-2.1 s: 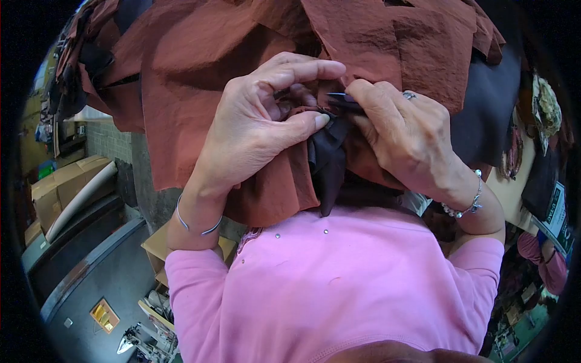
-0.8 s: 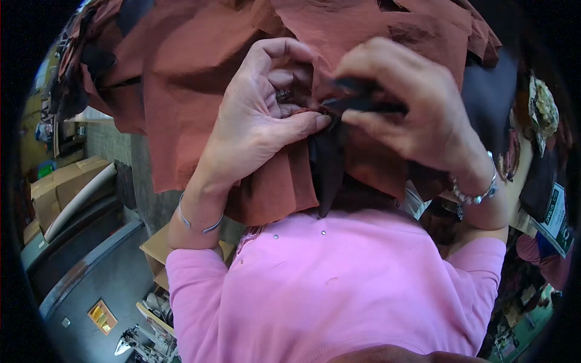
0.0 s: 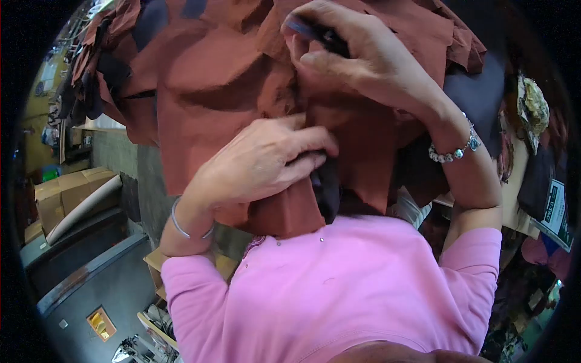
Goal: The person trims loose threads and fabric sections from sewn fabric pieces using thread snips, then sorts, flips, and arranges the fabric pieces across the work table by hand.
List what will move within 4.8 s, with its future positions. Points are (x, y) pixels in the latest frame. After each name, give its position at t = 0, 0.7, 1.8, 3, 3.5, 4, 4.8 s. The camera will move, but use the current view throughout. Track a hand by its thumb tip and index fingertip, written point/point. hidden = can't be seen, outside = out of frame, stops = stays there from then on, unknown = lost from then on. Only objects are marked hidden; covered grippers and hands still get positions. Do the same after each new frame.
black thread snips: (320, 36) (498, 15) (344, 140) (396, 99) (378, 76) (353, 106) (343, 111)
rust-brown sewn garment piece with dark lining: (277, 104) (137, 29) (278, 92) (304, 106) (308, 107) stops
left hand: (309, 158)/(318, 149) (126, 63)/(102, 49) (308, 91)/(317, 60) (331, 120)/(332, 75) (334, 126)/(336, 84) (334, 120)/(337, 78) (336, 128)/(337, 83)
right hand: (310, 54)/(294, 23) (477, 7)/outside (333, 147)/(327, 106) (388, 77)/(378, 66) (361, 83)/(342, 70) (367, 122)/(356, 92) (363, 128)/(349, 97)

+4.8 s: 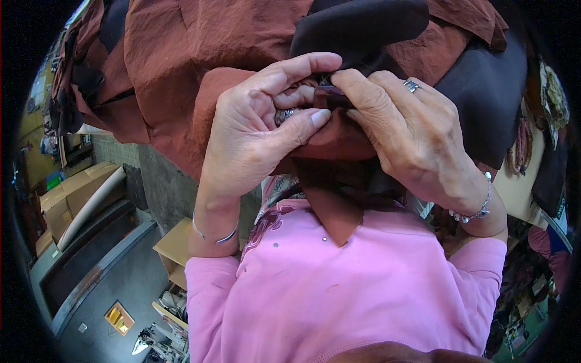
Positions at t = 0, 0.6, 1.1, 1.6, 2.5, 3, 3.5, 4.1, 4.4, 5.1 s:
black thread snips: (336, 94) (330, 97) (345, 84) (386, 178) (418, 21) outside outside outside stops
rust-brown sewn garment piece with dark lining: (290, 91) (290, 93) (287, 91) (223, 55) (274, 31) (190, 94) (345, 2) outside outside outside
left hand: (326, 118)/(326, 57) (327, 120)/(329, 61) (304, 109)/(314, 64) (253, 75)/outside outside unknown
right hand: (364, 114)/(342, 75) (362, 113)/(340, 81) (351, 102)/(345, 69) (357, 199)/(365, 150) (304, 120)/(290, 98) outside unknown

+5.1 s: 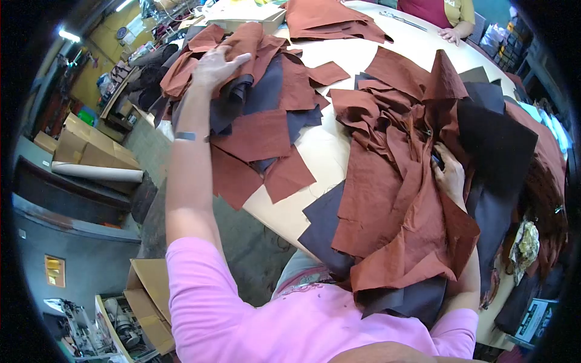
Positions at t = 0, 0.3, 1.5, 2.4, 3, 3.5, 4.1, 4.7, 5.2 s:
rust-brown sewn garment piece with dark lining: (436, 181) (436, 181) (436, 181) (436, 181) (436, 181) (436, 181) (436, 181) (436, 181) (428, 201)
rust-brown sewn garment piece with zipper: (241, 56) (254, 67) (256, 81) (284, 113) (285, 112) (285, 112) (285, 112) (290, 114) (280, 128)
left hand: (246, 60)/(228, 49) (261, 77)/(255, 74) (295, 106)/(305, 94) (281, 89)/(269, 73) (280, 91)/(268, 72) (281, 91)/(268, 73) (278, 90)/(268, 70) (272, 97)/(259, 91) (252, 76)/(249, 76)
right hand: (435, 163)/(437, 145) (435, 163)/(437, 145) (435, 163)/(438, 146) (435, 160)/(438, 146) (435, 161)/(437, 147) (435, 161)/(437, 146) (434, 160)/(437, 146) (436, 160)/(440, 149) (442, 167)/(435, 158)

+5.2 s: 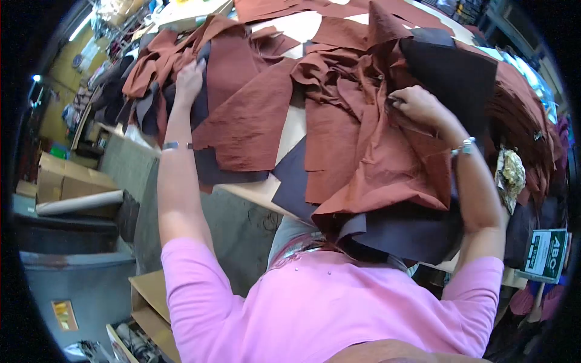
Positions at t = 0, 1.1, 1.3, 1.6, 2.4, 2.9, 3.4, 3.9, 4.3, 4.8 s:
black thread snips: (396, 102) (358, 156) (358, 156) (360, 155) (347, 115) (306, 138) (379, 93) (395, 90) (372, 103) (374, 119)
rust-brown sewn garment piece with dark lining: (395, 141) (393, 132) (394, 135) (393, 130) (408, 161) stops
rust-brown sewn garment piece with zipper: (238, 104) (205, 105) (236, 111) (245, 103) (262, 89) (222, 114) (295, 108) (303, 107) (301, 125) (296, 173)
left hand: (203, 62)/(201, 63) (158, 96)/(166, 84) (206, 64)/(203, 58) (277, 73)/(268, 60) (186, 60)/(192, 47) (137, 62)/(146, 45) (273, 81)/(256, 53) (285, 124)/(296, 122) (307, 121)/(304, 91) (307, 185)/(316, 168)
right hand: (400, 104)/(391, 98) (358, 160)/(356, 146) (357, 160)/(356, 146) (356, 159)/(356, 146) (335, 123)/(332, 89) (293, 160)/(290, 133) (356, 84)/(352, 82) (373, 88)/(372, 85) (345, 101)/(340, 106) (351, 126)/(353, 123)

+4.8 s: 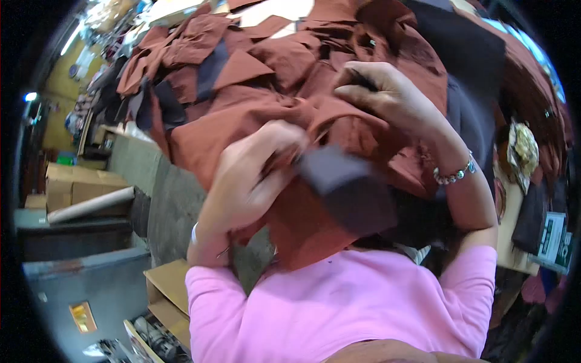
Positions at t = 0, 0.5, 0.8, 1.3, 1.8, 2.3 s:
black thread snips: (363, 83) (365, 98) (364, 81) (371, 118) (361, 120) (351, 93)
left hand: (290, 160)/(297, 141) (300, 140)/(305, 115) (301, 146)/(306, 117) (302, 147)/(309, 141) (292, 146)/(309, 145) (315, 146)/(319, 140)
right hand: (337, 92)/(340, 91) (355, 103)/(347, 86) (331, 107)/(332, 71) (361, 125)/(334, 91) (353, 132)/(339, 95) (351, 98)/(337, 83)

